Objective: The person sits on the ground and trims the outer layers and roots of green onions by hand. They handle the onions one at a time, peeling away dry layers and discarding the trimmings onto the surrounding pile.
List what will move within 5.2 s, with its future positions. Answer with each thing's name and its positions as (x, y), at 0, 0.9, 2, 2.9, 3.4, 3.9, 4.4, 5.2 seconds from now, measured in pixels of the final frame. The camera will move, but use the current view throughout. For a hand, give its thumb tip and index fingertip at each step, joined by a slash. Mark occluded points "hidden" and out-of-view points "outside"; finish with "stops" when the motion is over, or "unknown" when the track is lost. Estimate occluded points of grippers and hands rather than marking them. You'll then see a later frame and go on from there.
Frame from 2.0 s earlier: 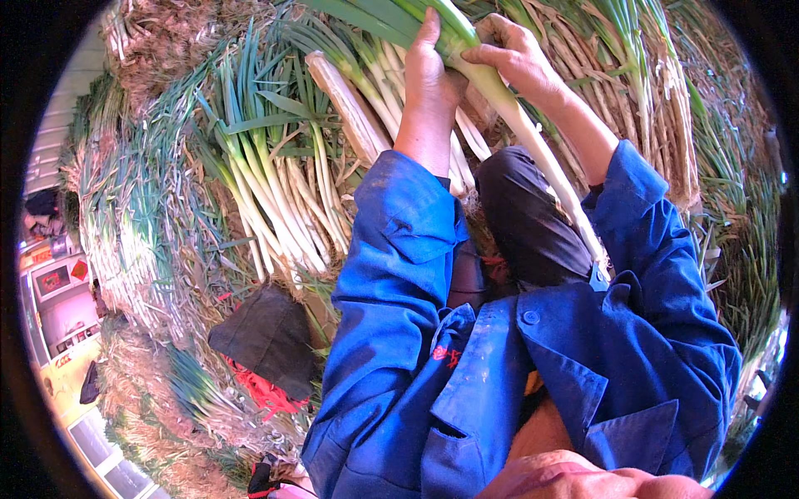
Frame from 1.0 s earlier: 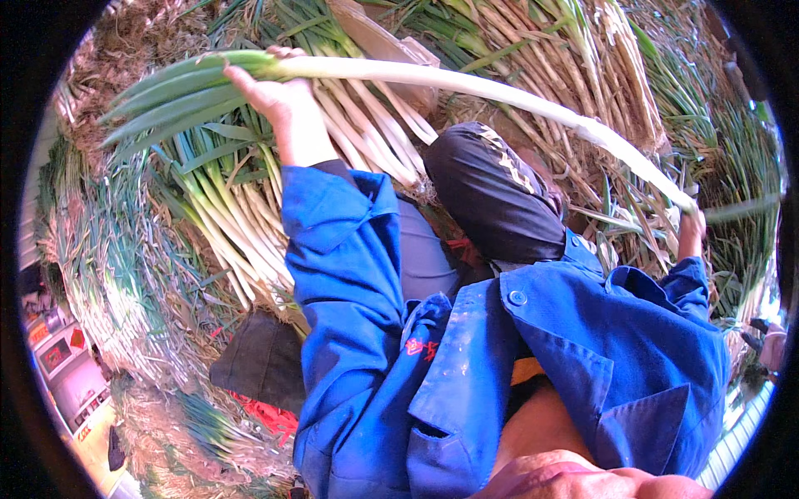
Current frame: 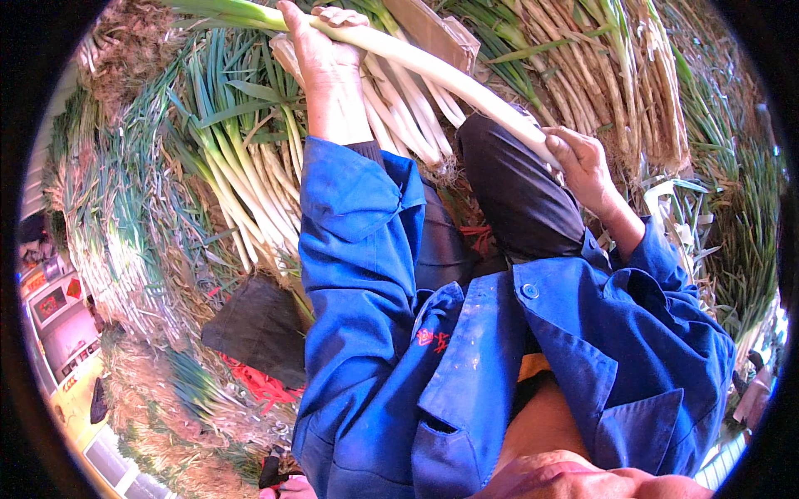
green onion with thick white stalk: (397, 51) (445, 41) (407, 43) (404, 69) (430, 62) stops
left hand: (268, 14)/(311, 17) (304, 1)/(312, 28) outside/(336, 11) (353, 20)/(341, 28) (384, 18)/(373, 24) (408, 24)/(393, 26) (403, 25)/(395, 27) (430, 36)/(421, 35)
right hand: (545, 140)/(541, 138) (538, 144)/(547, 135) (543, 152)/(551, 126) (453, 149)/(459, 136) (447, 149)/(469, 139) (459, 140)/(485, 132) (483, 88)/(493, 60) (618, 85)/(628, 77)

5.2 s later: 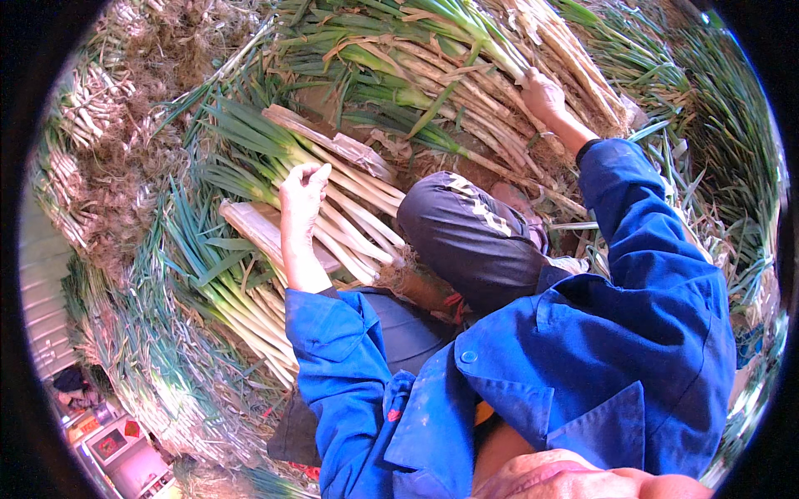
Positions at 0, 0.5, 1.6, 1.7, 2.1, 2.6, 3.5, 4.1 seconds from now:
slender green onion: (509, 60) (422, 143) (345, 160) (358, 172) (415, 144) (395, 157) (319, 177) (336, 177)
left hand: (326, 168)/(322, 167) (388, 112)/(394, 105) (222, 184)/(250, 168) (254, 162)/(278, 155) (362, 106)/(372, 109) (339, 109)/(358, 109) (214, 179)/(242, 184) (245, 158)/(268, 167)
right hand: (523, 88)/(528, 73) (503, 204)/(507, 185) (619, 154)/(618, 146) (660, 176)/(663, 175) (461, 163)/(454, 130) (394, 171)/(394, 143) (616, 212)/(619, 201) (403, 191)/(411, 169)

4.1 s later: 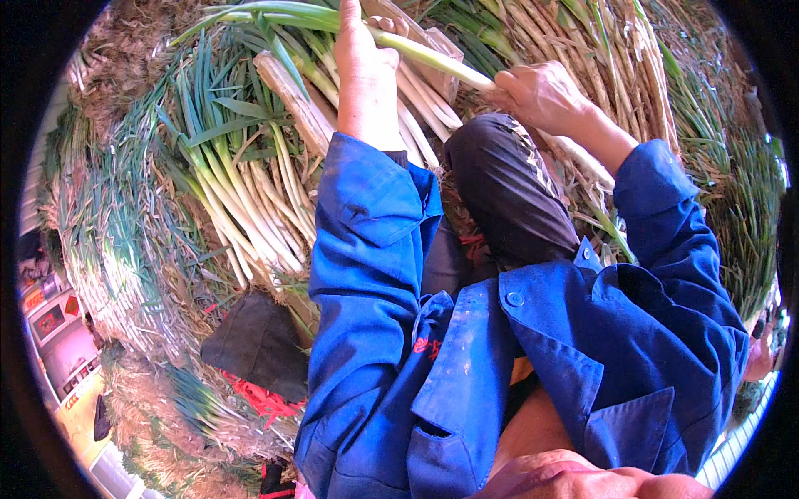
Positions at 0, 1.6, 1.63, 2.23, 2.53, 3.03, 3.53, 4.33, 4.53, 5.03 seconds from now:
slender green onion: (431, 57) (407, 70) (408, 69) (394, 69) (428, 67) (436, 60) (422, 41) (443, 34) (439, 37) (374, 56)
left hand: outside/(355, 19) (257, 43)/(307, 36) (254, 44)/(305, 36) (263, 31)/(307, 32) outside/(342, 17) outside/(374, 7) outside outside outside (243, 48)/(280, 44)
right hand: (491, 103)/(505, 89) (586, 169)/(595, 154) (590, 174)/(600, 160) (544, 170)/(545, 157) (563, 174)/(556, 185) (608, 77)/(610, 77) (509, 132)/(507, 127) (457, 62)/(453, 33) (456, 64)/(453, 37) (604, 180)/(603, 167)

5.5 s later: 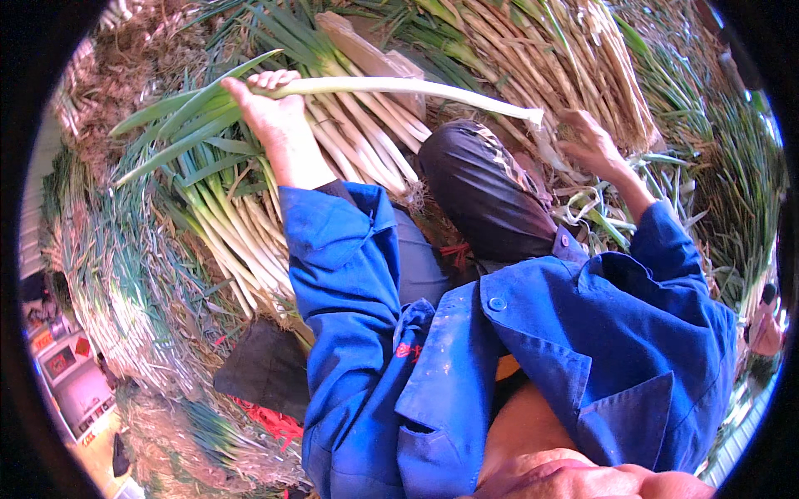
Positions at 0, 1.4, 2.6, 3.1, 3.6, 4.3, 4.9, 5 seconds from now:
slender green onion: (356, 84) (368, 94) (457, 82) (435, 90) (432, 86) (451, 83) (466, 104) (451, 100)
large thick green onion: hidden (591, 25) (511, 91) (472, 86) (474, 86) (492, 58) (473, 80) (457, 79)
left hand: (218, 87)/(252, 85) (305, 43)/(307, 47) (451, 35)/(448, 29) (412, 27)/(405, 18) (412, 27)/(398, 19) (426, 24)/(425, 24) (453, 36)/(441, 35) (422, 31)/(413, 32)
right hand: (561, 149)/(562, 114) (608, 73)/(617, 67) (554, 210)/(555, 208) (448, 54)/(449, 59) (499, 59)/(490, 66) (551, 47)/(538, 51) (528, 70)/(520, 87) (557, 128)/(550, 140)

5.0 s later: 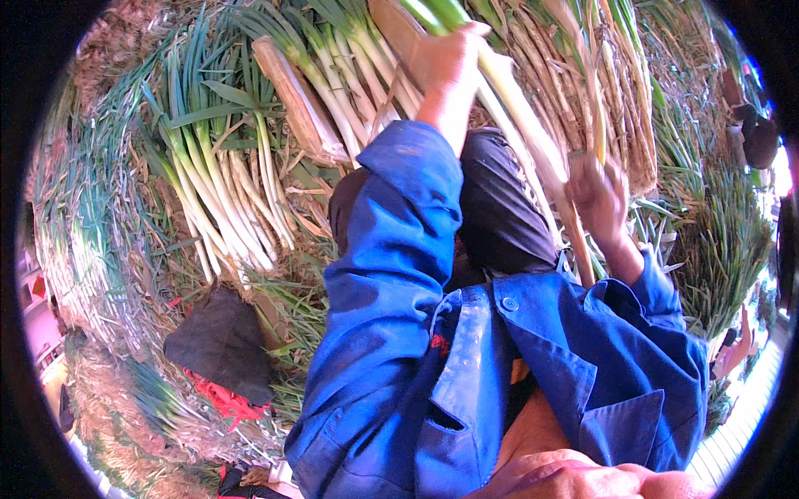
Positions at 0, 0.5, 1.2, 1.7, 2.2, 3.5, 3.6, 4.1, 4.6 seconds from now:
slender green onion: (489, 102) (472, 75) (472, 87) (477, 79) (418, 61) (455, 87) (449, 85) (432, 78) (329, 67)
large thick green onion: (506, 85) (479, 55) (498, 81) (506, 74) (450, 49) (486, 71) (486, 74) (467, 69) (396, 56)
left hand: (484, 27)/(472, 25) (446, 10)/outside (465, 17)/(451, 3) (468, 12)/(453, 0) outside (447, 12)/(433, 8) (433, 11)/(419, 7) (402, 7)/(392, 7) (269, 21)/(261, 25)
right hand: (589, 161)/(578, 169) (627, 255)/(635, 240) (488, 35)/(497, 33) (555, 43)/(540, 39) (618, 260)/(619, 250) (477, 89)/(490, 76) (495, 62)/(511, 54) (551, 52)/(544, 48) (601, 192)/(607, 191)

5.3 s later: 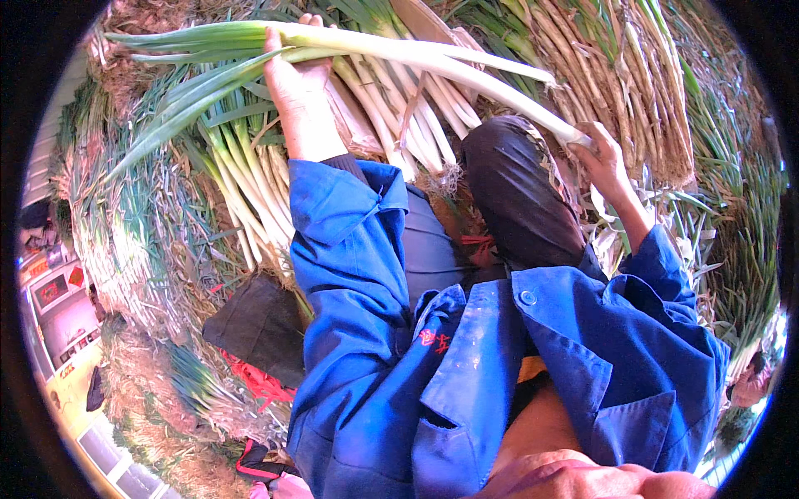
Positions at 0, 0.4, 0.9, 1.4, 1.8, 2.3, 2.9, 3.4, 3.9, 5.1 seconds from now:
slender green onion: (362, 46) (342, 64) (321, 81) (309, 123) (358, 94) (417, 76) (422, 74) (422, 74) (422, 74) hidden
large thick green onion: (393, 51) (387, 66) (377, 61) (316, 120) (351, 87) (424, 73) (441, 74) (441, 74) (441, 74) hidden
left hand: (267, 33)/(292, 23) (267, 44)/(280, 44) (220, 74)/(242, 62) (243, 84)/(259, 74) (288, 28)/(317, 14) (317, 30)/(321, 34) (322, 30)/(325, 37) (380, 6)/(381, 13) (409, 33)/(405, 34) (573, 55)/(565, 55)
right hand: (572, 148)/(576, 130) (628, 162)/(629, 158) (579, 107)/(581, 60) (485, 202)/(488, 190) (470, 198)/(472, 192) (462, 134)/(468, 142) (432, 104)/(423, 100) (497, 238)/(492, 227) (601, 161)/(606, 148) (610, 219)/(623, 215)

